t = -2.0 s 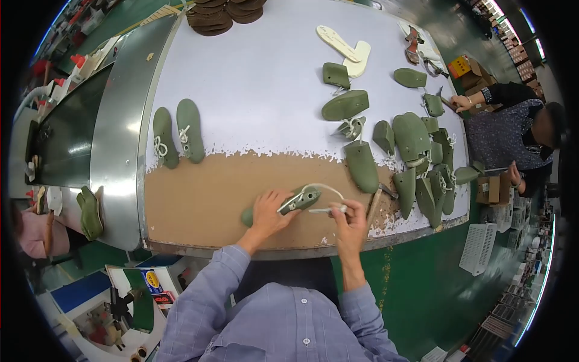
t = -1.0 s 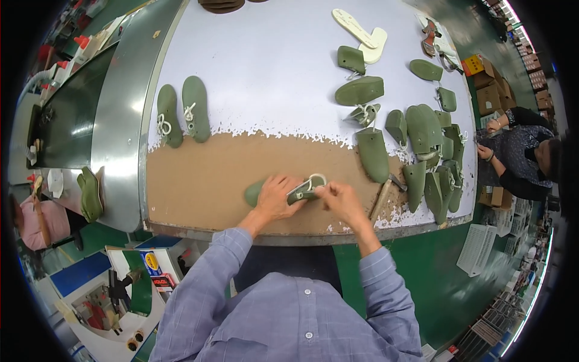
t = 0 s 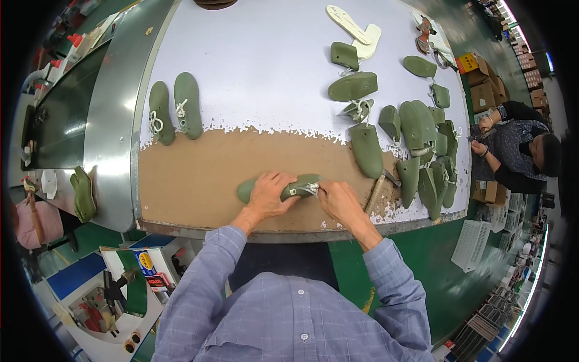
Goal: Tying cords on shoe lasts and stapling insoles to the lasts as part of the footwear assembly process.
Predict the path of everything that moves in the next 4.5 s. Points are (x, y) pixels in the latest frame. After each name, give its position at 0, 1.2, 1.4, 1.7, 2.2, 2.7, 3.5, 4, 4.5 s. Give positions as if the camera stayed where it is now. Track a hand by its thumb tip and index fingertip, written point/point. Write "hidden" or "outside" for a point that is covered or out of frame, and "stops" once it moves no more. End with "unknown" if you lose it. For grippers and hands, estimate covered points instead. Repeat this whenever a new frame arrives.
green shoe last with white cord: (280, 188) (283, 188) (279, 189) (277, 190) (256, 168) (223, 134) stops
green shoe last with white cord: (365, 143) (365, 143) (365, 143) (365, 143) (365, 143) (346, 143) (317, 167) (322, 165) (297, 166)
wooden-handled hammer: (377, 190) (391, 203) (356, 197) (336, 202) (355, 209) (376, 196) stops
left hand: (295, 197)/(294, 180) (297, 196)/(293, 180) (291, 198)/(289, 182) (290, 199)/(289, 182) (263, 179)/(265, 162) (290, 163)/(297, 133) (308, 209)/(305, 193) (322, 199)/(342, 177) (283, 194)/(279, 169)
right hand: (322, 192)/(322, 194) (378, 241)/(383, 219) (355, 234)/(357, 214) (344, 229)/(349, 211) (357, 234)/(363, 223) (299, 156)/(303, 162) (309, 187)/(301, 192) (373, 212)/(377, 211) (187, 262)/(185, 248)

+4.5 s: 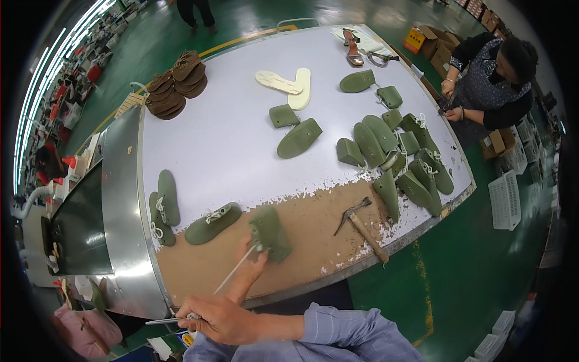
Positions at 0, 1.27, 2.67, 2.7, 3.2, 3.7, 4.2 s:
green shoe last with white cord: (269, 233) (268, 242) (280, 242) (280, 242) (272, 240) (218, 242) (211, 247)
green shoe last with white cord: (298, 136) (298, 136) (298, 136) (298, 136) (298, 136) (296, 142) (281, 222)
wooden-handled hammer: (361, 226) (361, 226) (379, 219) (382, 218) (353, 230) (360, 212) (360, 212)
left hand: (275, 257)/(263, 239) (303, 249)/(298, 233) (298, 247)/(292, 232) (297, 248)/(291, 232) (288, 246)/(281, 231) (220, 256)/(201, 241) (281, 226)/(260, 209)
right hand: (187, 322)/(184, 313) (424, 183)/(416, 172) (376, 239)/(377, 224) (378, 240)/(379, 224) (355, 245)/(352, 230) (303, 124)/(310, 118) (281, 210)/(281, 205)

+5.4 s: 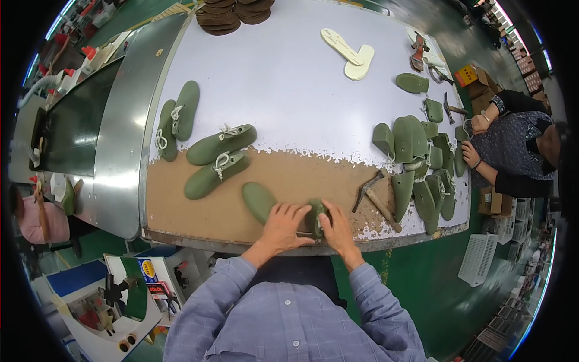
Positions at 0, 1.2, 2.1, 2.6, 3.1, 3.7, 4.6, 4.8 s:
green shoe last with white cord: (276, 211) (274, 211) (275, 226) (276, 195) (268, 178) (286, 201) (278, 215) (278, 215)
left hand: (311, 236)/(304, 204) (298, 230)/(304, 215) (295, 255)/(297, 234) (278, 189)/(270, 177) (272, 175)/(266, 159) (287, 204)/(283, 176) (173, 312)/(165, 310) (175, 309)/(168, 306)
right hand: (324, 216)/(330, 204) (299, 226)/(308, 217) (312, 247)/(325, 255) (338, 275)/(326, 274) (303, 272)/(298, 271) (301, 270)/(297, 272) (289, 257)/(289, 259) (276, 266)/(276, 268)

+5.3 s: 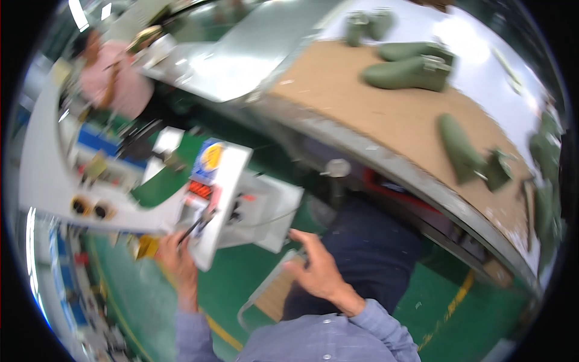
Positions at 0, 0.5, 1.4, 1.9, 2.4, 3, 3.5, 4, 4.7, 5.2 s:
green shoe last with white cord: (467, 156) (467, 156) (446, 168) (451, 164) (463, 172) (445, 134) stops
wooden-handled hammer: (528, 208) (528, 208) (528, 208) (528, 208) (528, 208) (528, 208) (528, 208) (521, 203) (480, 233) (475, 225)
metal pincers: (197, 226) (470, 269) (517, 205) (512, 215) (530, 222) (536, 205) (509, 202) (505, 164) stops
left hand: (185, 240)/(182, 235) (453, 254)/(468, 232) (473, 183)/(483, 173) (486, 184)/(498, 175) (515, 182)/(502, 170) (478, 127)/(472, 120) (451, 206)/(451, 196) (441, 236)/(434, 231) (446, 234)/(440, 236) (446, 228)/(440, 234)
right hand: (282, 265)/(294, 233) (485, 282)/(475, 269) (520, 208)/(505, 192) (520, 241)/(515, 237) (532, 263)/(532, 250) (537, 236)/(535, 235) (507, 221)/(498, 216) (519, 227)/(522, 208) (482, 257)/(481, 248) (475, 248)/(475, 240)

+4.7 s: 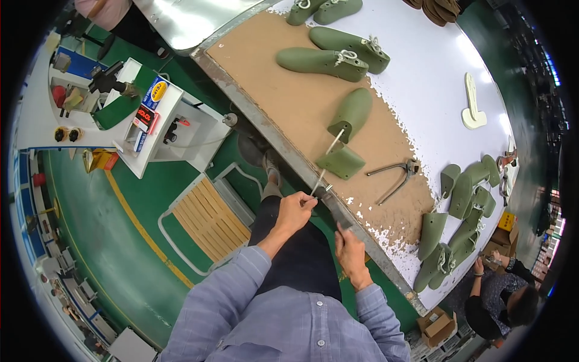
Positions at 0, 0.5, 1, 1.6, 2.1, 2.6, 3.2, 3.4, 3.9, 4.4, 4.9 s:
wooden-handled hammer: (338, 215) (341, 207) (353, 235) (350, 215) (364, 226) (350, 215) (343, 220) (361, 223) (339, 218) (339, 219) (347, 211)

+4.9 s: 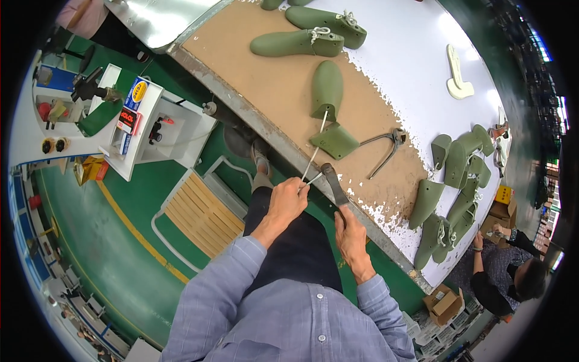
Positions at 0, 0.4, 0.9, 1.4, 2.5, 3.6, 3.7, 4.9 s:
wooden-handled hammer: (337, 192) (329, 195) (335, 198) (320, 212) (321, 200) (397, 190) (397, 190) (322, 213)
left hand: (306, 191)/(302, 192) (306, 191)/(301, 189) (303, 190)/(300, 188) (298, 190)/(294, 189) (295, 189)/(290, 188) (292, 190)/(287, 188) (291, 190)/(286, 188) (298, 190)/(292, 189)
right hand: (337, 219)/(338, 208) (331, 220)/(334, 205) (333, 225)/(338, 209) (323, 229)/(325, 212) (322, 226)/(325, 208) (375, 207)/(391, 198) (385, 210)/(403, 200) (318, 230)/(326, 212)

